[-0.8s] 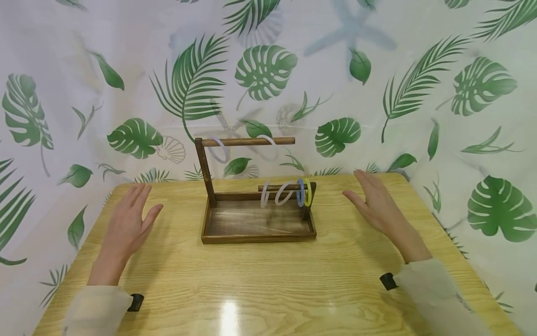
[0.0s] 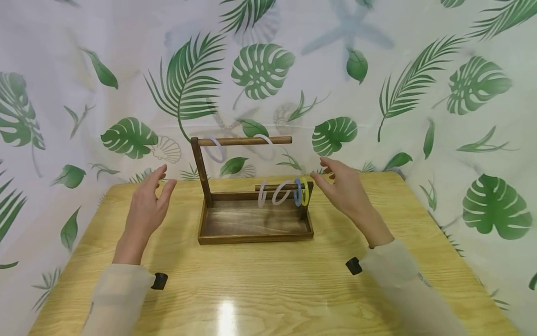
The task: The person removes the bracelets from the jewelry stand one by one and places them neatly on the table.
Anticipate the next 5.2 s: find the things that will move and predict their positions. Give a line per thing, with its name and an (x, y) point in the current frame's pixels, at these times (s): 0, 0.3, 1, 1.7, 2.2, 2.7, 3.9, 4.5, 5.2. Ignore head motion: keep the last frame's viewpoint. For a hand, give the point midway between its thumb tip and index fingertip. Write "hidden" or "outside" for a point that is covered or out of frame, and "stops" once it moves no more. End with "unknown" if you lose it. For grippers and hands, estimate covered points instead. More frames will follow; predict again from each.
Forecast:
white bracelet: (263, 147) (263, 147) (263, 147) (263, 147) (263, 147) (265, 147) (260, 147) (266, 147) (277, 145)
left hand: (188, 172) (191, 165) (199, 146) (206, 135) (210, 137) (212, 138) stops
right hand: (320, 167) (312, 164) (295, 156) (285, 154) (282, 152) (278, 152) (270, 153) (276, 153) (286, 153)

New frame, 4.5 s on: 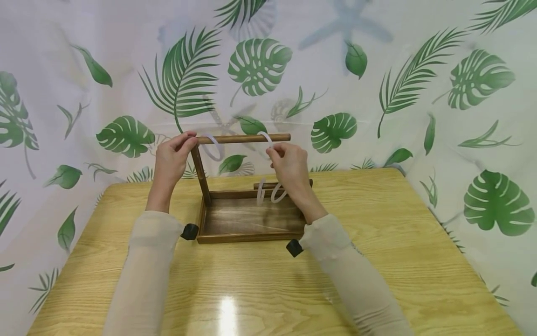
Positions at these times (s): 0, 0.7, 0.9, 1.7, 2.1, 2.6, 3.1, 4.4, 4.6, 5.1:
white bracelet: (264, 145) (276, 143) (279, 142) (294, 145) (313, 149) (336, 159) (350, 172) (359, 203) (356, 206) (344, 216)
right hand: (275, 151) (285, 151) (287, 151) (304, 150) (323, 149) (348, 160) (360, 171) (370, 199) (366, 202) (355, 211)

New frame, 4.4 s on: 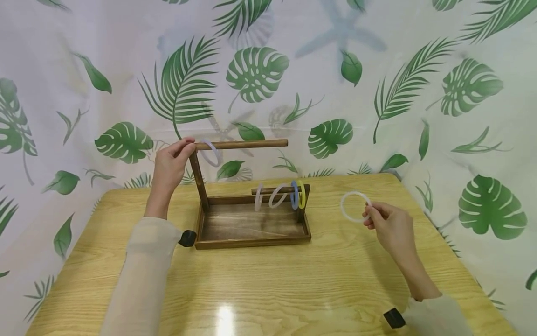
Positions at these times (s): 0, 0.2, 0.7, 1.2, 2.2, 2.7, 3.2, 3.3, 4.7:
white bracelet: (356, 207) (353, 210) (341, 220) (330, 228) (296, 248) (282, 257) (270, 262) stops
right hand: (366, 203) (363, 206) (352, 214) (341, 222) (310, 239) (295, 246) (285, 253) stops

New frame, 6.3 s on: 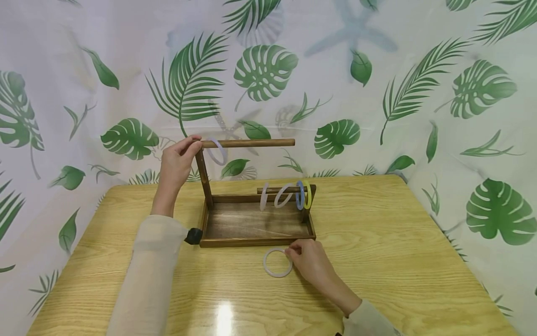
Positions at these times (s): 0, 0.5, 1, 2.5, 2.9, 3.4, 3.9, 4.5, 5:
right hand: (292, 244) (291, 231) (289, 208) (273, 160) (271, 156) (262, 153) (256, 151) (241, 155) (232, 155)

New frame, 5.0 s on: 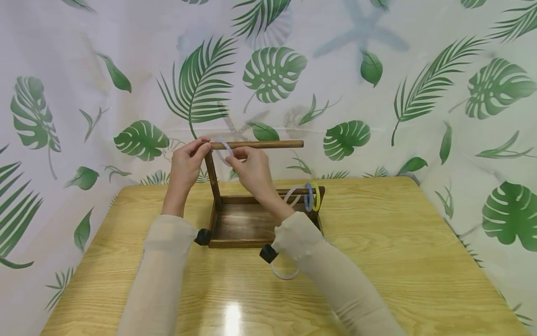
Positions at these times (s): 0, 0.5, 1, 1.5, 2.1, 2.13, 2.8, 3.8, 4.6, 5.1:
lavender bracelet: (225, 153) (225, 154) (233, 154) (247, 154) (258, 154) (259, 154) (270, 152) (287, 152) (323, 157) (344, 171)
right hand: (240, 156) (241, 156) (251, 156) (263, 157) (274, 157) (275, 157) (286, 156) (302, 154) (335, 159) (355, 172)

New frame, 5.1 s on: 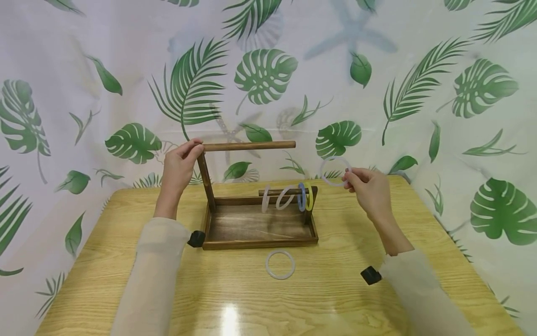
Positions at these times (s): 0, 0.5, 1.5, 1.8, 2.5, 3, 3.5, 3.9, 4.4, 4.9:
lavender bracelet: (336, 171) (351, 188) (355, 217) (347, 226) (335, 241) (326, 252) (315, 260) (315, 263) stops
right hand: (347, 171) (361, 187) (365, 213) (358, 220) (347, 234) (339, 243) (328, 250) (327, 253) stops

